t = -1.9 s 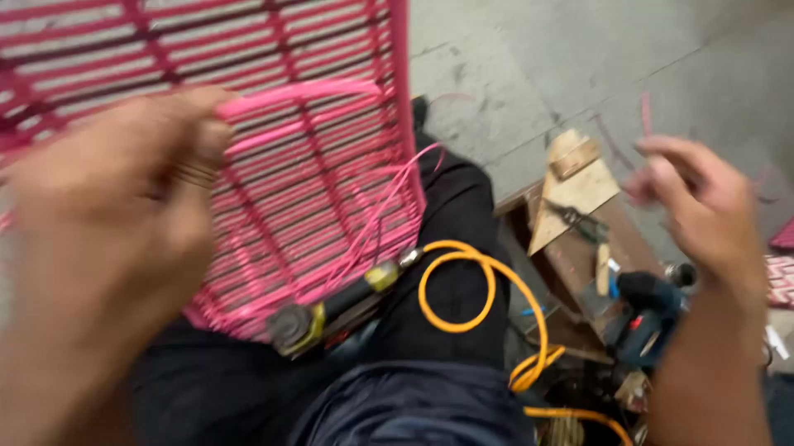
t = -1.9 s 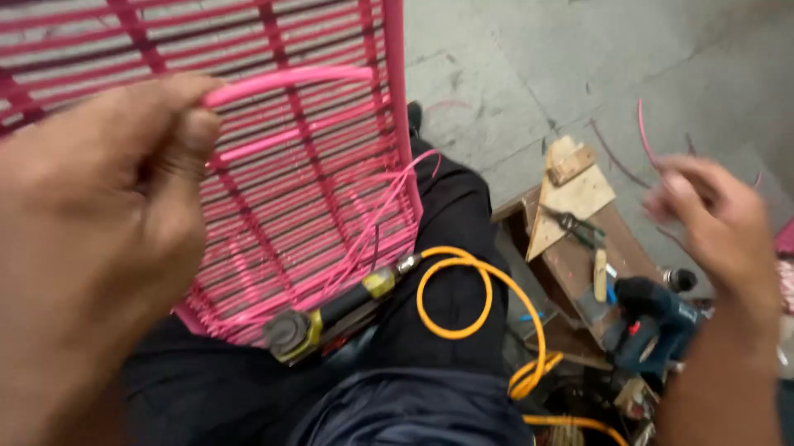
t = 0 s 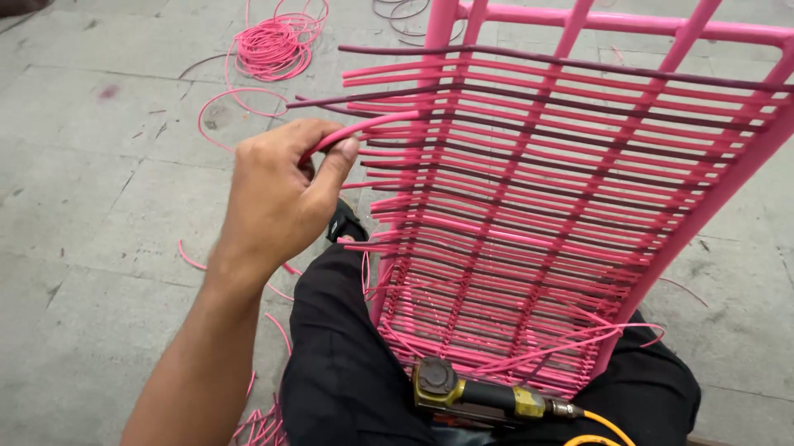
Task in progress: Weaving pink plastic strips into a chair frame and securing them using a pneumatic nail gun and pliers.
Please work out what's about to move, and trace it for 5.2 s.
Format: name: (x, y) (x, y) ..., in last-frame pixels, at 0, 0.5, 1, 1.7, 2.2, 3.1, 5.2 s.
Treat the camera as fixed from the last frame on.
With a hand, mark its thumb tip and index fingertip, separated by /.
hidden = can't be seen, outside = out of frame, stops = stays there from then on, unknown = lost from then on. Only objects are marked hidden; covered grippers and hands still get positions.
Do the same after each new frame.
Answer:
pink plastic strip: (354, 129) (330, 171) (332, 190) (281, 148) (282, 151) (280, 144) (437, 250)
green-handled pliers: hidden hidden hidden (418, 201) (410, 198) (398, 185) hidden
short purple plastic strip: (341, 100) (341, 100) (352, 105) (351, 120) (354, 123) (355, 123) (518, 303)
left hand: (350, 137)/(349, 136) (347, 175)/(350, 179) (313, 110)/(316, 101) (316, 117)/(315, 122) (319, 123)/(322, 124) (318, 122)/(315, 124) (480, 285)/(482, 278)

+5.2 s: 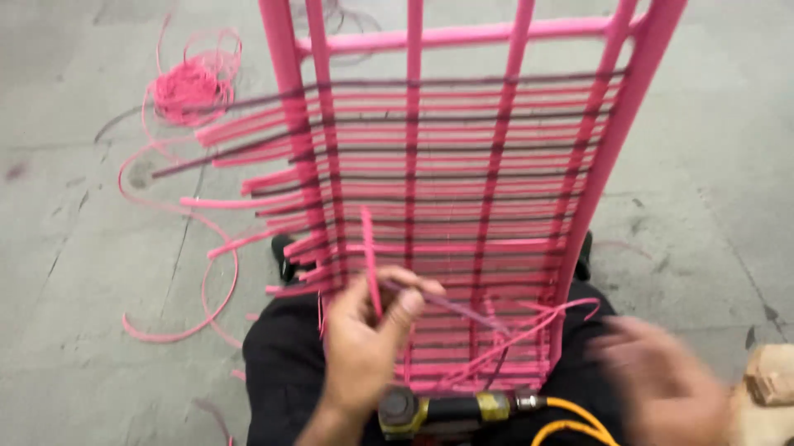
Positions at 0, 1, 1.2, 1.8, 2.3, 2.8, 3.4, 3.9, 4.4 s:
pink plastic strip: (371, 266) outside outside (614, 147) (475, 162) (595, 105) (612, 119) (611, 114) (599, 110)
short purple plastic strip: (447, 305) (650, 307) (628, 288) (595, 166) (599, 136) (603, 114) hidden hidden hidden
left hand: (417, 293)/(420, 284) outside outside/(563, 30) (579, 178)/(586, 172) (654, 215)/(656, 213) (607, 115)/(610, 104) (629, 127)/(598, 141) (621, 116)/(597, 128) (611, 115)/(601, 107)
right hand: (629, 354)/(627, 329) (694, 308)/(680, 291) (693, 271)/(684, 247) (674, 146)/(656, 118) (734, 203)/(726, 189) (641, 116)/(620, 106) (670, 115)/(652, 110) (660, 115)/(636, 110) (639, 102)/(619, 102)

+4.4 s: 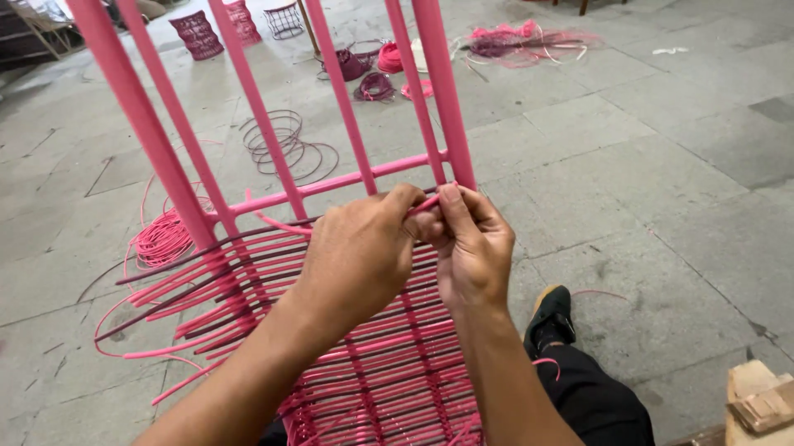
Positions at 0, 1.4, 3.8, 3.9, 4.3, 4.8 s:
pink plastic strip: (419, 207) (311, 212) (308, 197) stops
thin pink cord: (433, 420) (433, 420) (433, 420) (433, 420) (433, 420) (499, 341)
left hand: (416, 216)/(415, 208) (417, 179)/(418, 178) (406, 177)/(419, 176) (410, 182)/(419, 176) (412, 174)/(417, 174) (415, 175)/(421, 176)
right hand: (454, 191)/(442, 193) (448, 176)/(457, 164) unknown

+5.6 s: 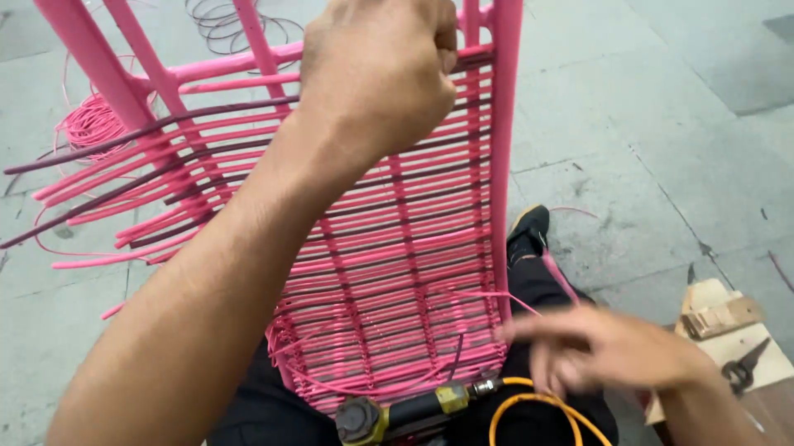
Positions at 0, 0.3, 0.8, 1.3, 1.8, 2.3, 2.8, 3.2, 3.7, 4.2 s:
pink plastic strip: (285, 79) (285, 75) (291, 81) (288, 79) (294, 78) (301, 77) stops
yellow pneumatic nail gun: (391, 418) (391, 418) (391, 418) (381, 415) (453, 375) (587, 300) (623, 228) (593, 167) (579, 156) (568, 157)
thin pink cord: (519, 301) (524, 318) stops
left hand: (428, 65)/(441, 62) (420, 60)/(440, 64) (421, 62)/(442, 65) (417, 60)/(438, 64) (426, 65)/(444, 63) (422, 66)/(440, 74) (433, 73)/(440, 67) (430, 75)/(435, 67) (444, 71)/(437, 61) (454, 72)/(437, 64)
right hand: (544, 383)/(495, 355) (447, 416)/(430, 369) (422, 411)/(411, 390) (393, 398)/(389, 388) (405, 418)/(408, 409) (538, 332)/(537, 310) (590, 234)/(612, 200) (554, 172)/(583, 110) (544, 164)/(567, 110) (537, 164)/(566, 103)

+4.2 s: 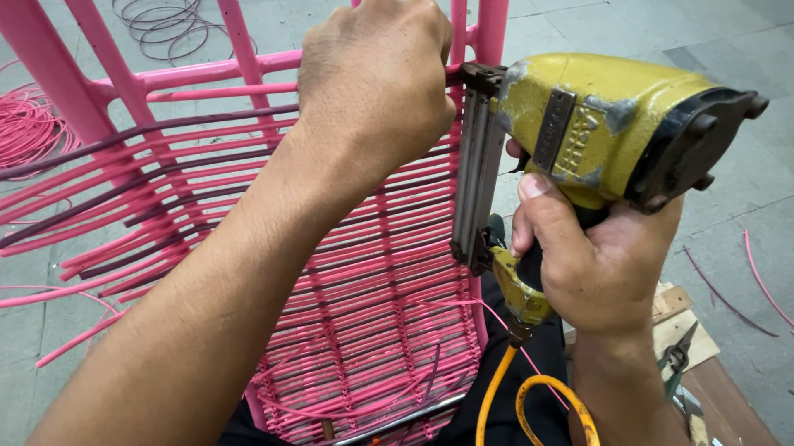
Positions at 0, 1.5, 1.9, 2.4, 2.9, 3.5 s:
pink plastic strip: (283, 88) (261, 75) (275, 79) (290, 79) stops
yellow pneumatic nail gun: (577, 164) (689, 173) (623, 188) (605, 176) (598, 177) (600, 186)
left hand: (439, 84)/(423, 76) (401, 66)/(404, 66) (404, 71)/(406, 66) (420, 81)/(417, 67) (430, 81)/(415, 71) (425, 73)/(428, 57)
right hand: (534, 173)/(559, 115) (575, 165)/(604, 139) (530, 171)/(553, 144) (528, 165)/(551, 122) (523, 165)/(538, 130) (521, 186)/(550, 161)

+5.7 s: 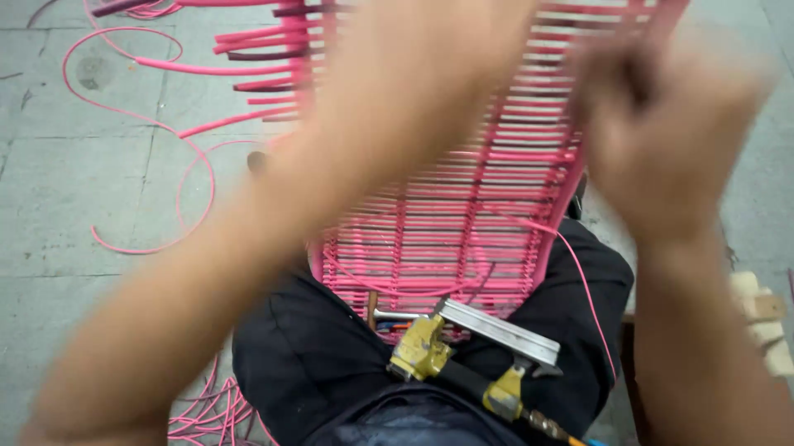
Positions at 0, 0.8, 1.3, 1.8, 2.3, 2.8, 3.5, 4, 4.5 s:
pink plastic strip: (403, 292) (415, 298) (569, 266) (659, 99) outside (676, 13) (680, 6) outside (483, 49)
short purple plastic strip: hidden hidden hidden outside outside outside outside (726, 2) outside
right hand: (590, 68)/(565, 82) (456, 311)/(456, 293) (580, 308)/(552, 221) outside outside outside (722, 10)/outside (707, 24)/outside outside

